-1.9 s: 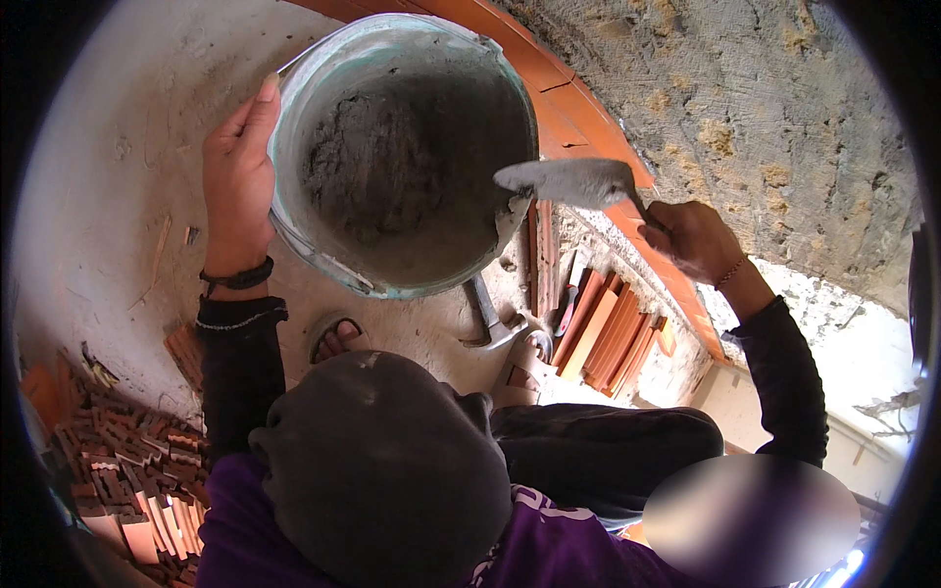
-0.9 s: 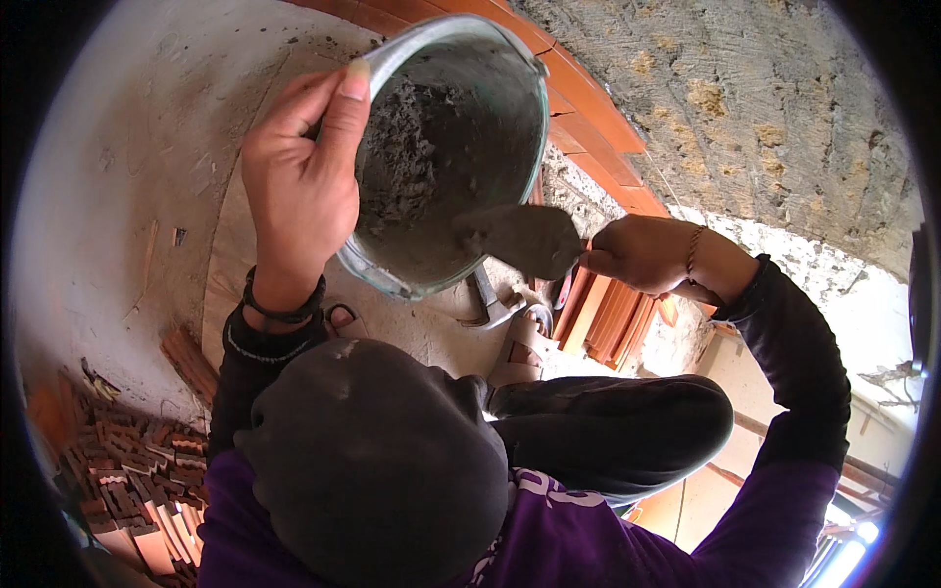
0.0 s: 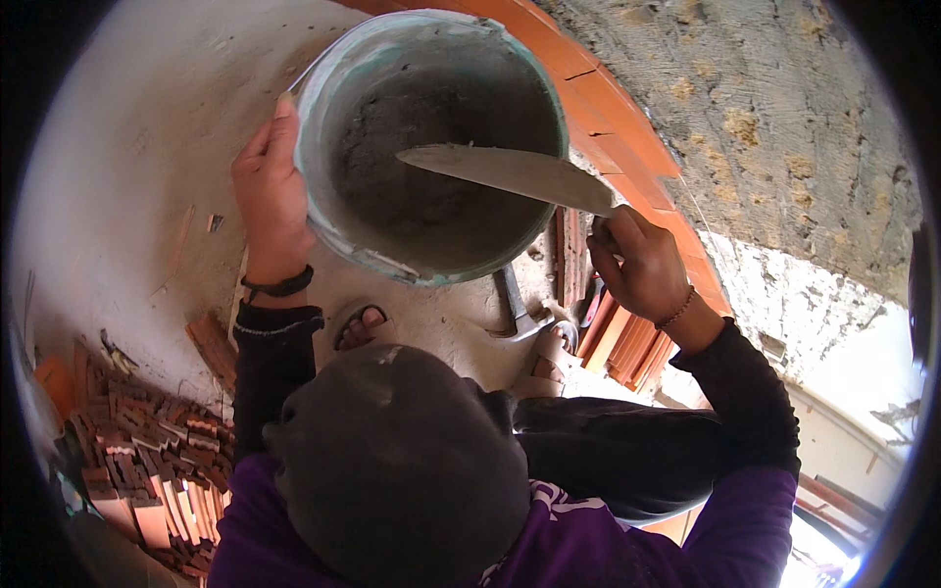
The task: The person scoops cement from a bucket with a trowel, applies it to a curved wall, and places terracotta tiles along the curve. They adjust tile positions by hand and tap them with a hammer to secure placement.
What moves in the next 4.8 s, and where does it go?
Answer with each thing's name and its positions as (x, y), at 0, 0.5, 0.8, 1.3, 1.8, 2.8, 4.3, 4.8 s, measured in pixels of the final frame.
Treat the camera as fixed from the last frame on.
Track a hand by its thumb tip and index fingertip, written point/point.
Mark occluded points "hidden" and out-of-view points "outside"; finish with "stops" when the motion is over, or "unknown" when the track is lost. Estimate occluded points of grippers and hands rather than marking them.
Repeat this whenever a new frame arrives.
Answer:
green cement bucket: (431, 147) (439, 143) (452, 138) (426, 138) stops
wooden-handled trowel: (559, 184) (549, 178) (600, 172) (679, 189) (686, 211) (698, 229) (563, 238) (665, 240)
left hand: (284, 107)/(313, 104) (278, 107)/(308, 102) (268, 113)/(304, 100) (240, 191)/(261, 166) (264, 228)/(275, 208) (364, 286)/(364, 282) (377, 286)/(375, 274) (375, 288)/(372, 278)
right hand: (597, 248)/(601, 229) (594, 237)/(603, 224) (625, 248)/(630, 243) (693, 184)/(684, 215) (706, 208)/(695, 235) (720, 236)/(715, 250) (591, 269)/(579, 283) (680, 265)/(675, 268)

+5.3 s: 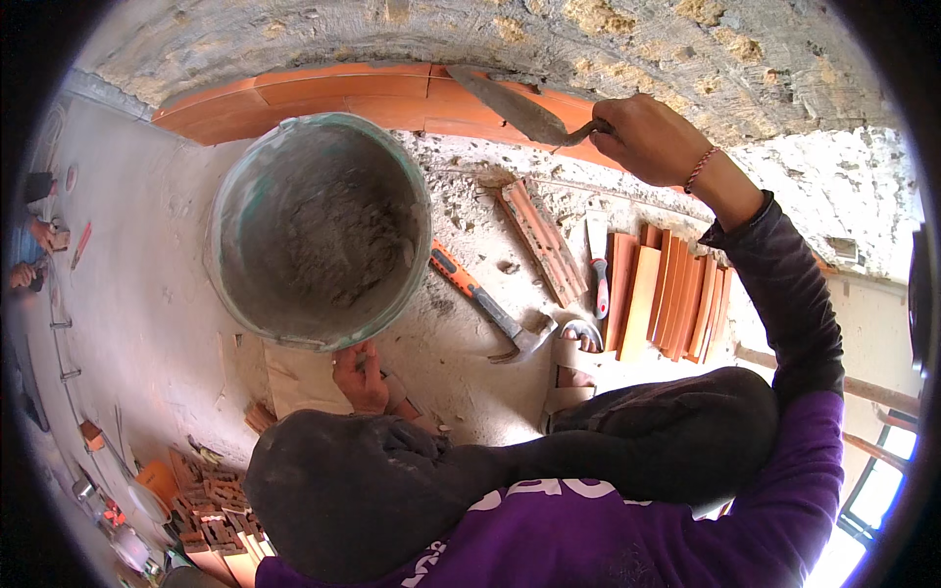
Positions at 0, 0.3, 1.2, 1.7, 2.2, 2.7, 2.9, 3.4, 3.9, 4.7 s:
wooden-handled trowel: (559, 134) (582, 137) (440, 259) (568, 267) (631, 224) (639, 205) (647, 208) (652, 209) (632, 249) (589, 237)
left hand: (368, 350)/(367, 342) (366, 351)/(365, 345) (362, 352)/(361, 344) (365, 347)/(362, 340) (357, 343)/(354, 340) (351, 345)/(348, 339) (348, 346)/(345, 340) (348, 346)/(342, 338) (353, 346)/(350, 341) (367, 345)/(362, 340)
right hand: (599, 134)/(614, 136) (624, 140)/(636, 139) (488, 263)/(511, 269) (593, 280)/(605, 297) (630, 254)/(626, 265) (647, 224)/(646, 240) (656, 222)/(658, 241) (663, 225)/(658, 239) (649, 274)/(636, 280) (613, 264)/(609, 244)

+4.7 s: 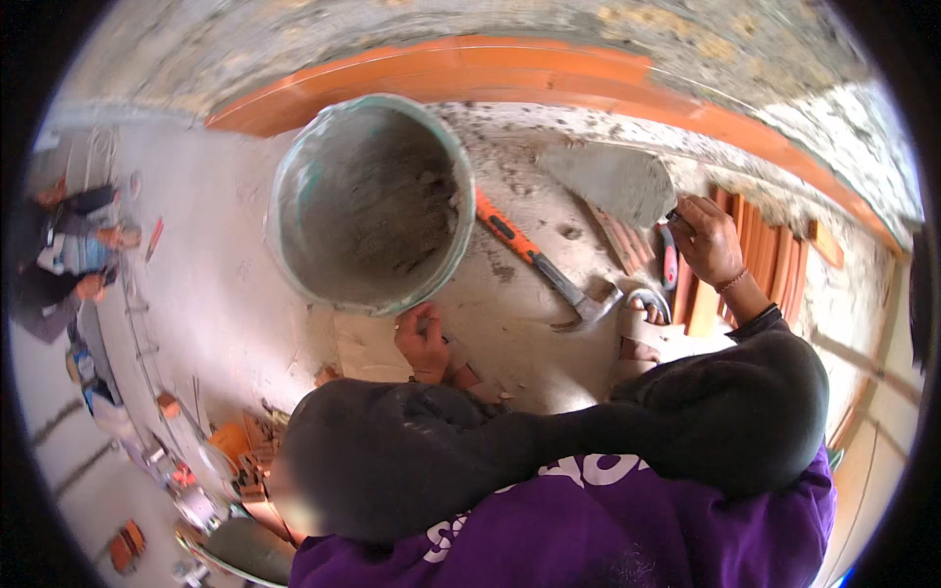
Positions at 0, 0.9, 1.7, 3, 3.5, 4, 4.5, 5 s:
wooden-handled trowel: (647, 198) (450, 127) (431, 214) (300, 209) (310, 230) (353, 240) stops
long terracotta tile: (773, 225) (773, 225) (773, 225) (773, 225) (803, 247) (808, 242) (826, 244) (851, 248)
left hand: (433, 314)/(429, 309) (571, 388)/(554, 378) (463, 274)/(438, 262) (256, 247)/(233, 232) (258, 247)/(251, 254) (251, 205)/(238, 224) (559, 284)/(545, 281) (695, 308)/(688, 274)
right hand: (674, 228)/(668, 206) (383, 96)/(382, 82) (738, 230)/(737, 218) (741, 204)/(741, 189) (717, 211)/(727, 192) (715, 220)/(719, 202) (716, 203)/(732, 204) (727, 213)/(743, 215)

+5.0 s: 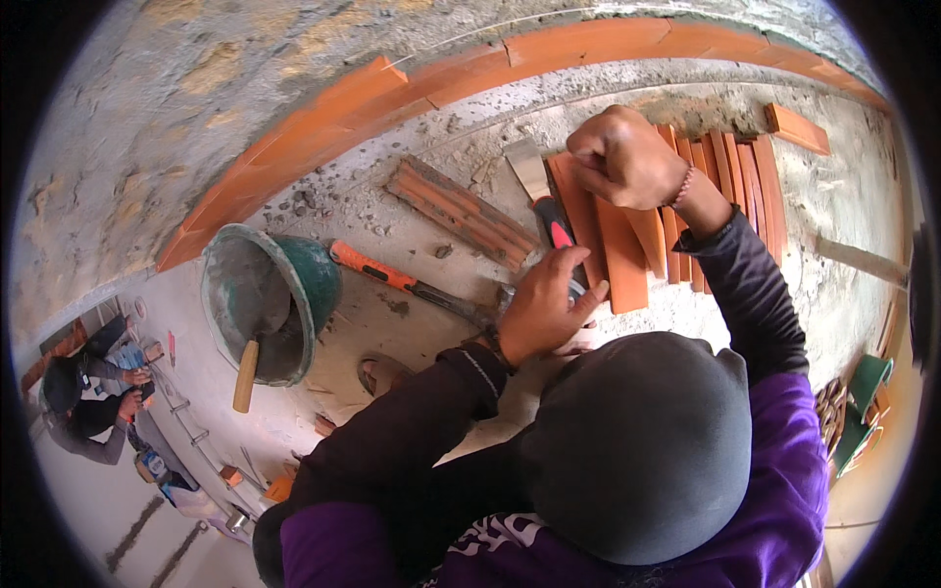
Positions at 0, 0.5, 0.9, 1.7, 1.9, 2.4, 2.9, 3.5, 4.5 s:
long terracotta tile: (641, 220) (555, 128) (491, 63) (490, 43) (478, 44) (484, 40) (487, 35) (499, 36) (505, 33)
left hand: (600, 290)/(583, 251) (498, 153)/(484, 152) (424, 74)/(417, 71) (435, 52)/(434, 58) (440, 49)/(438, 63) (438, 41)/(418, 72) (436, 44)/(419, 76) (472, 72)/(434, 90) (466, 64)/(428, 54)
right hand: (590, 166)/(615, 159) (646, 71)/(659, 87) (590, 37)/(600, 38) (593, 17)/(612, 16) (597, 10)/(615, 10) (590, 10)/(613, 11) (581, 14)/(605, 15) (579, 22)/(600, 16) (563, 18)/(587, 12)

